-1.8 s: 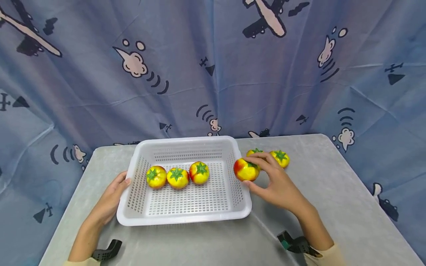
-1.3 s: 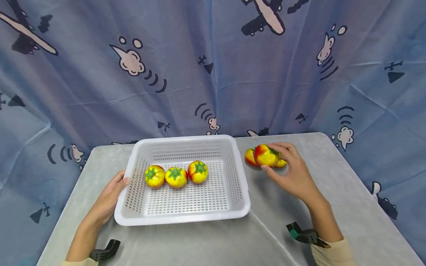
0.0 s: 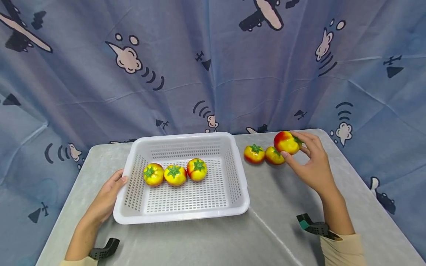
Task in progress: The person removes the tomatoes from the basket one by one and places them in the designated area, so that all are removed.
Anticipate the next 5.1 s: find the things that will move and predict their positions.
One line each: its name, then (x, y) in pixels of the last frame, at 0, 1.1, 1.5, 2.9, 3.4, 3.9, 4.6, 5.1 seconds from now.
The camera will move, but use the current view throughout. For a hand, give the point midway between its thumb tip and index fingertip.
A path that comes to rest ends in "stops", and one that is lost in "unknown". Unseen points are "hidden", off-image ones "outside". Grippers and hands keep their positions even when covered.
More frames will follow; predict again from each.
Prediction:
yellow-red toy tomato: (287, 143) (293, 145) (296, 146) (299, 156) stops
right hand: (293, 143) (298, 144) (300, 146) (304, 154) (303, 155) (302, 156) (301, 153) (295, 149)

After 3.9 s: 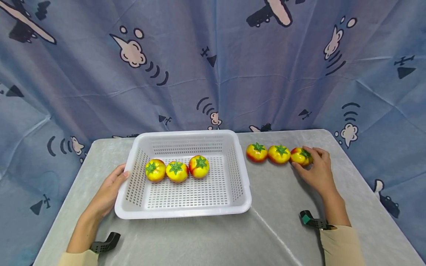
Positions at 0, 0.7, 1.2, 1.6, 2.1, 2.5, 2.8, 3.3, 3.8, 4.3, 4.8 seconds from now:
right hand: (306, 156) (304, 153) (299, 150) (279, 149) (255, 151) (240, 152) (232, 152) (217, 152) (205, 155) (203, 161) (200, 166)

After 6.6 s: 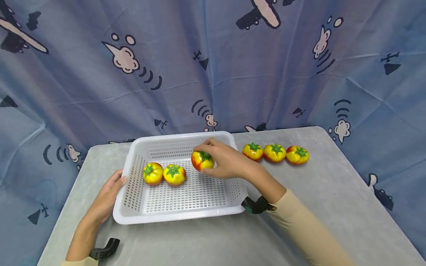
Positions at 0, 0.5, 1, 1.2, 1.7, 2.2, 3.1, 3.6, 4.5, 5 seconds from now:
yellow-red toy tomato: (202, 160) (215, 163) (236, 158) (244, 158) (252, 161) (254, 164) (257, 169) stops
right hand: (206, 162) (219, 163) (241, 158) (248, 158) (256, 161) (258, 163) (261, 168) stops

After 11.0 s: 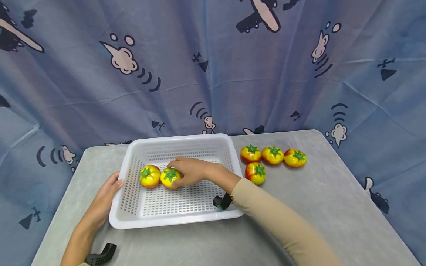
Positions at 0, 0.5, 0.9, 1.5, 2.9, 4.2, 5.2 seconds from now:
yellow-red toy tomato: (172, 178) (171, 179) (172, 178) (178, 172) (207, 165) (246, 166) (270, 166)
right hand: (177, 176) (175, 180) (176, 178) (182, 173) (210, 167) (250, 166) (274, 165)

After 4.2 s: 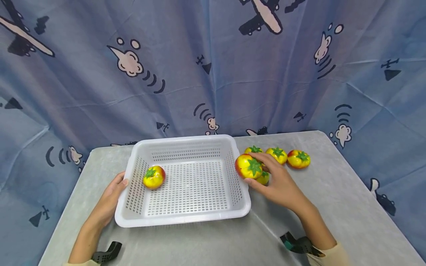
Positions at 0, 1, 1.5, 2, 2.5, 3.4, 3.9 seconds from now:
yellow-red toy tomato: (249, 166) (273, 166) (280, 166) (281, 169) (281, 171) stops
right hand: (253, 167) (278, 166) (285, 164) (286, 167) stops

